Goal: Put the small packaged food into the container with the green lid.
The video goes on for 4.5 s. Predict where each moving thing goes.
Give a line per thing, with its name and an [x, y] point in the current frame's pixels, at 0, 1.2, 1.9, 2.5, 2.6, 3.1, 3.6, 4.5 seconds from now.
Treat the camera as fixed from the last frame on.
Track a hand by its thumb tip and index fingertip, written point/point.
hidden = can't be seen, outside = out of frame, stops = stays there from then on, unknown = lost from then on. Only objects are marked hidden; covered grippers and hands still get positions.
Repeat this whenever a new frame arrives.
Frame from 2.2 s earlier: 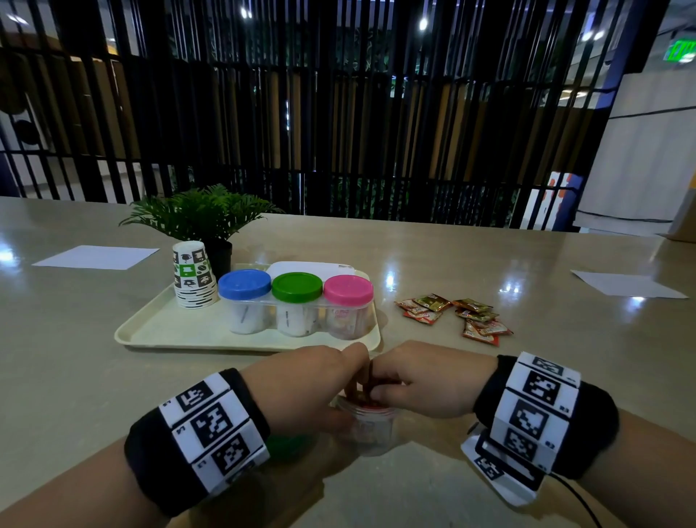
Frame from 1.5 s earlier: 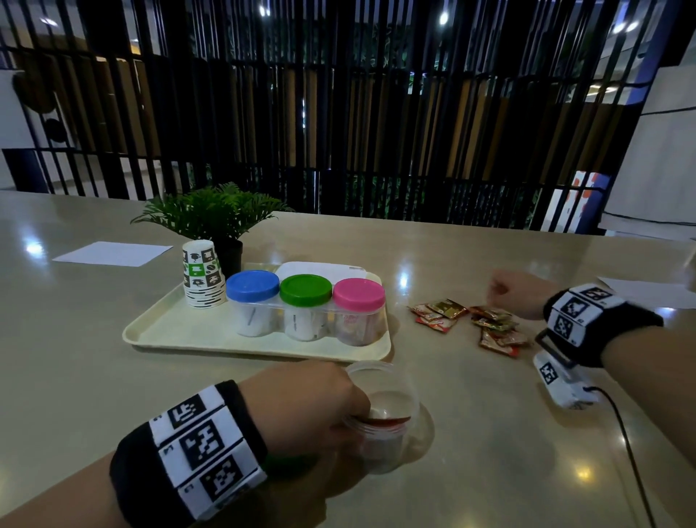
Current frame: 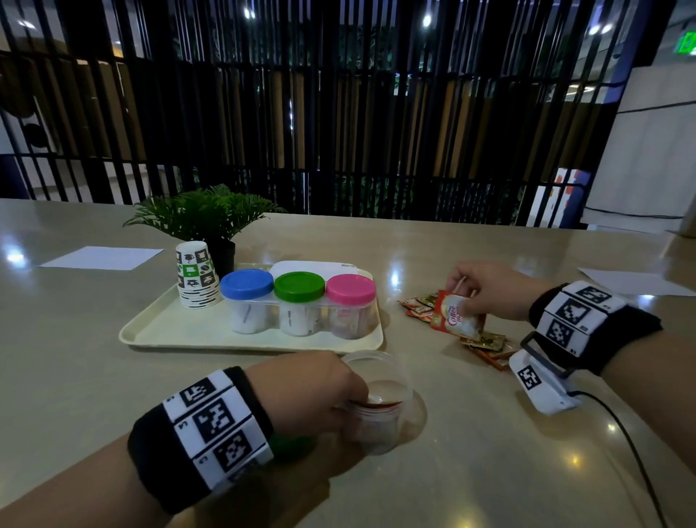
red creamer packet: [458, 315] [372, 402] [380, 407] [380, 407] [380, 407] [380, 407] [380, 407] hidden
red creamer packet: [486, 342] [486, 342] [486, 342] [475, 341] [472, 341] [474, 307] [413, 324] [375, 399]
left hand: [355, 421]/[364, 413] [361, 414]/[370, 387] [361, 416]/[369, 397] [360, 422]/[366, 402] [359, 423]/[367, 401] [362, 415]/[371, 394] [359, 413]/[380, 391] [362, 407]/[381, 386]
right hand: [458, 310]/[449, 294] [373, 391]/[368, 397] [427, 288]/[430, 296] [478, 361]/[471, 337] [475, 358]/[472, 339] [482, 303]/[474, 306] [419, 329]/[401, 305] [366, 385]/[361, 387]

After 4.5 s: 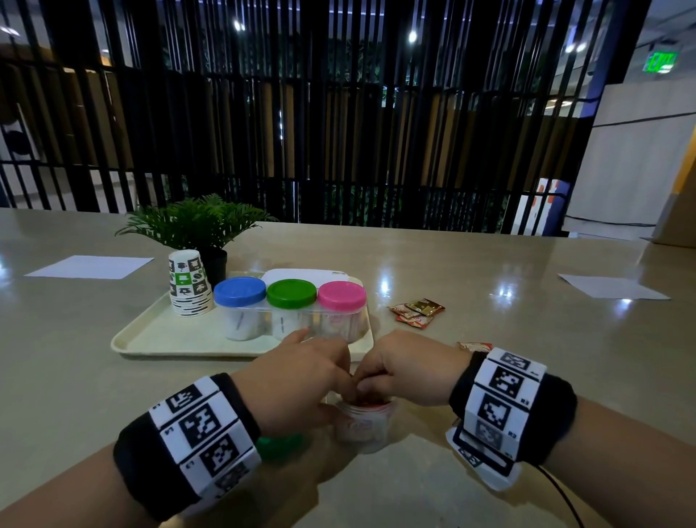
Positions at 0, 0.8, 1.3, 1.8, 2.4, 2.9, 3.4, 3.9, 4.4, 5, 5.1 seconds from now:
red creamer packet: [475, 347] [475, 347] [475, 347] [479, 344] [433, 307] [367, 364] [362, 393] [363, 397] [371, 400] [378, 403] [378, 403]
left hand: [353, 407]/[371, 387] [348, 409]/[362, 393] [349, 411]/[361, 395] [352, 413]/[362, 397] [351, 413]/[363, 396] [350, 410]/[369, 389] [359, 406]/[363, 374] [358, 412]/[366, 382] [357, 430]/[358, 404] [363, 438]/[362, 402] [364, 438]/[361, 402]
right hand: [357, 386]/[352, 389] [356, 397]/[359, 389] [456, 315]/[453, 316] [486, 358]/[474, 333] [443, 332]/[427, 310] [362, 366]/[362, 373] [364, 388]/[358, 394] [348, 393]/[357, 407] [350, 402]/[370, 413] [456, 309]/[452, 315] [481, 340]/[466, 334]

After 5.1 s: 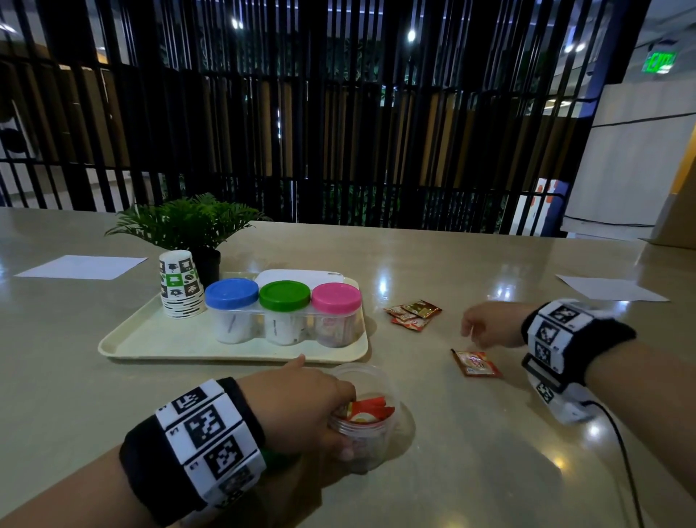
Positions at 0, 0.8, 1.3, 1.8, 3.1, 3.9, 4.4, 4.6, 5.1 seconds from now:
red creamer packet: [475, 364] [417, 317] [361, 373] [366, 400] [368, 405] hidden hidden hidden hidden
red creamer packet: [422, 309] [422, 309] [422, 309] [422, 309] [422, 309] [422, 309] [425, 320] [431, 324] [439, 329]
left hand: [356, 447]/[353, 409] [355, 444]/[364, 404] [354, 443]/[379, 388] [350, 439]/[375, 393] [360, 439]/[366, 402] [352, 440]/[361, 404] [357, 440]/[360, 405] [359, 442]/[362, 404] [361, 448]/[364, 412]
right hand: [478, 344]/[463, 337] [414, 321]/[411, 310] [358, 363]/[366, 371] [367, 379]/[360, 386] [345, 440]/[362, 420] [425, 311]/[419, 295] [434, 336]/[431, 323] [437, 341]/[438, 324] [430, 320]/[429, 320]

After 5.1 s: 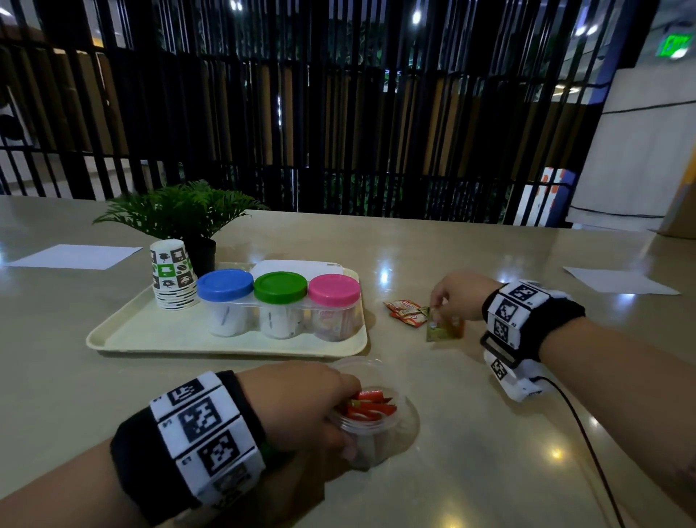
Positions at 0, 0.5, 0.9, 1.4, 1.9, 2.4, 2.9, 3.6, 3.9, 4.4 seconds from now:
red creamer packet: [444, 326] [390, 338] [353, 369] [332, 405] [335, 416] [334, 409] [338, 398] hidden hidden hidden
red creamer packet: hidden hidden hidden [439, 318] [439, 318] [439, 318] [439, 318] [434, 311] [436, 319] [440, 339]
left hand: [359, 451]/[362, 412] [351, 449]/[359, 407] [345, 447]/[359, 393] [348, 438]/[367, 387] [345, 431]/[375, 373] [346, 429]/[349, 375] [343, 434]/[359, 380] [347, 436]/[354, 394] stops
right hand: [434, 313]/[433, 313] [394, 338]/[398, 324] [378, 356]/[368, 319] [350, 365]/[351, 375] [362, 392]/[337, 387] [353, 381]/[342, 386] [350, 379]/[347, 390] [438, 320]/[432, 301] [430, 332]/[438, 322] [449, 344]/[438, 325]

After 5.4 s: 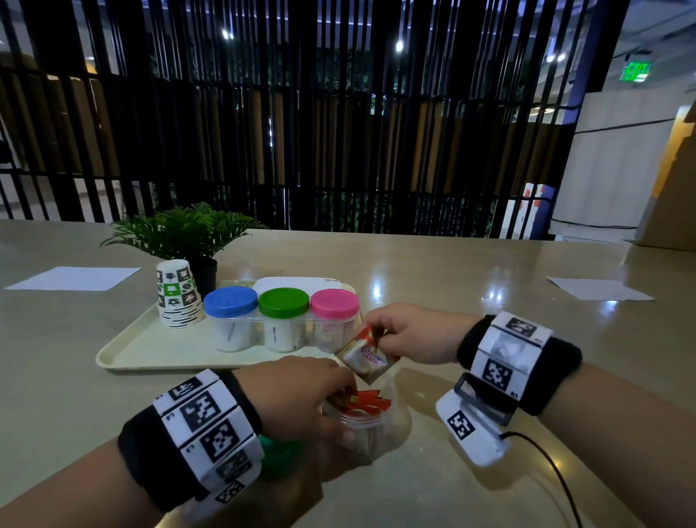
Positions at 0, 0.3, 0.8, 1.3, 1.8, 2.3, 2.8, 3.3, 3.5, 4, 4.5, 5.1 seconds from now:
red creamer packet: [368, 354] [363, 373] [352, 393] [351, 395] [353, 389] [366, 401] hidden hidden hidden hidden hidden hidden
red creamer packet: [400, 319] [400, 319] [400, 319] [400, 319] [400, 319] [400, 319] [400, 319] [397, 325] [398, 329] [407, 336] [412, 319] [371, 352]
left hand: [360, 433]/[365, 391] [359, 432]/[370, 381] [356, 424]/[361, 382] [358, 426]/[354, 382] [357, 424]/[357, 369] [358, 448]/[358, 405] [360, 445]/[367, 391] [354, 442]/[361, 399] [356, 443]/[364, 398] [356, 455]/[366, 403] [357, 451]/[366, 400] [363, 433]/[369, 380]
right hand: [376, 344]/[360, 353] [370, 366]/[358, 372] [353, 384]/[349, 387] [355, 449]/[338, 405] [358, 444]/[342, 386] [360, 435]/[342, 380] [415, 315]/[404, 306] [398, 326]/[400, 322] [398, 332]/[407, 328] [397, 338]/[405, 326] [404, 318]/[405, 311] [373, 354]/[365, 336]

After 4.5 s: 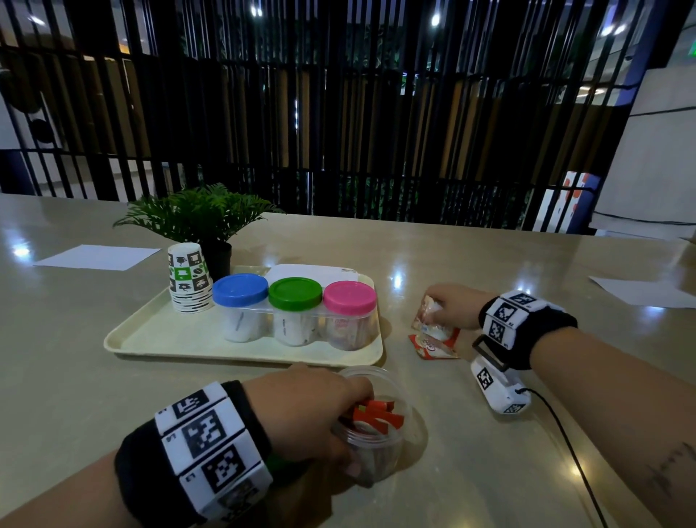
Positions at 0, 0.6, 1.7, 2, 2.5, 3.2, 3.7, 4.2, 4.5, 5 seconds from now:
red creamer packet: [434, 319] [385, 363] [370, 408] [374, 418] [378, 416] [378, 419] stops
red creamer packet: [434, 347] [434, 347] [434, 347] [434, 347] [434, 347] [434, 347] [434, 347] [425, 349] [443, 365] [444, 346]
left hand: [364, 467]/[377, 408] [371, 449]/[381, 387] [367, 439]/[378, 376] [352, 437]/[380, 368] [358, 445]/[379, 373] [344, 459]/[363, 393] [364, 444]/[384, 377] [362, 440]/[381, 376] [374, 433]/[379, 378] [372, 434]/[378, 388]
right hand: [425, 316]/[426, 309] [387, 360]/[379, 339] [367, 382]/[366, 396] [366, 385]/[366, 398] [373, 423]/[372, 408] [370, 414]/[383, 422] [420, 308]/[418, 315] [420, 347]/[412, 321] [439, 364]/[437, 346] [413, 306]/[422, 299]

